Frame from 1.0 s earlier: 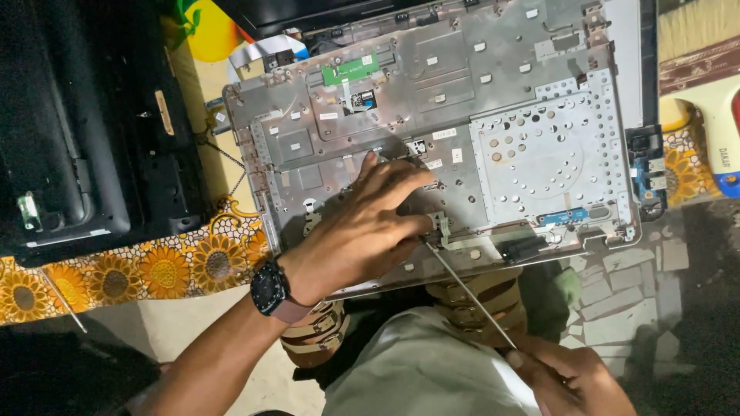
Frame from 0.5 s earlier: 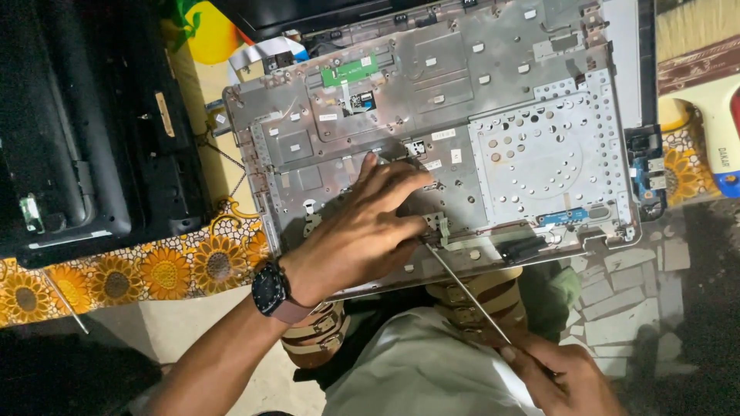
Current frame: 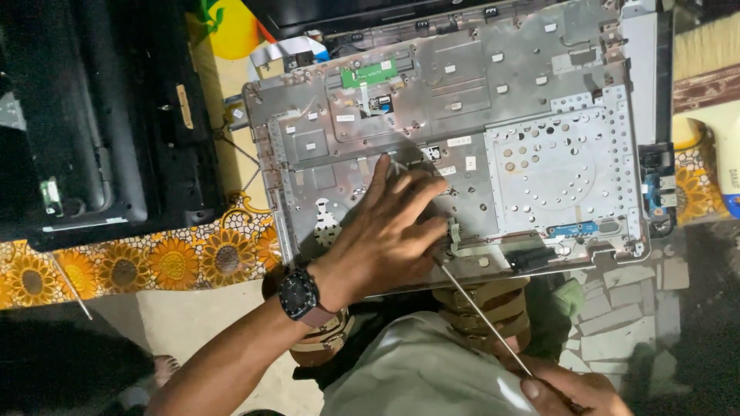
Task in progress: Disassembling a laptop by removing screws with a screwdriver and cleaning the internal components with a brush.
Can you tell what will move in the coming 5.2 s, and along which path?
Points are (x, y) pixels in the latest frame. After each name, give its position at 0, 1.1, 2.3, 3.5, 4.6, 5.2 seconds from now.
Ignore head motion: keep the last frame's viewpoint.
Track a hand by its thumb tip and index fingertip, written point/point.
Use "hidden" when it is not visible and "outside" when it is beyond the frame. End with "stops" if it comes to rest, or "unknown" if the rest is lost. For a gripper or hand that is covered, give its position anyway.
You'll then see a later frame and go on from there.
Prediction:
long screwdriver with red handle: (509, 349) (626, 282) (610, 272) (663, 256) (644, 309) outside
left hand: (432, 240)/(445, 205) (441, 275)/(436, 226) (586, 102)/(579, 93) (600, 205)/(653, 130) (611, 201)/outside outside/(711, 276)
right hand: (525, 383)/(507, 365) (604, 272)/(599, 277) (578, 260)/(562, 265) (631, 248)/(624, 264) (644, 300)/(602, 310) outside

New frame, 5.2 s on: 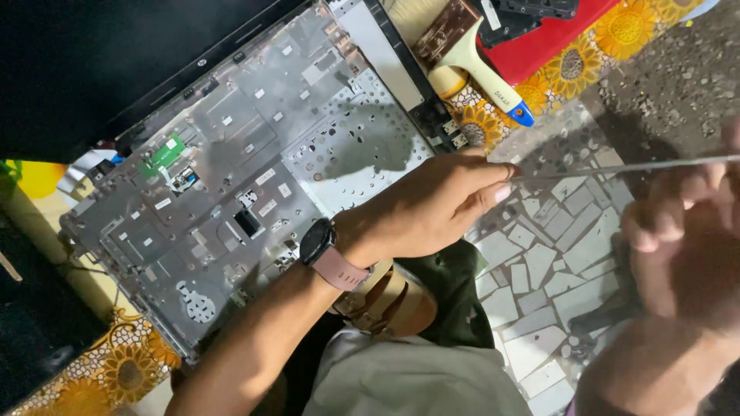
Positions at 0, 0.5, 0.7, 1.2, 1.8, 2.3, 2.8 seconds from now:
long screwdriver with red handle: (659, 165) (619, 126) (608, 121) (598, 137) (601, 183) (608, 185) (615, 179)
left hand: (508, 199)/(486, 212) (481, 190)/(477, 187) (475, 185)/(461, 190) (477, 188)/(464, 194) (474, 192)/(476, 199) (491, 201)/(455, 214) (488, 209)/(498, 184)
right hand: outside/(722, 157) (727, 126)/(662, 103) (728, 127)/(650, 98) (699, 222)/(671, 114) (586, 178)/(576, 170) (584, 201)/(559, 165) (581, 195)/(558, 135)

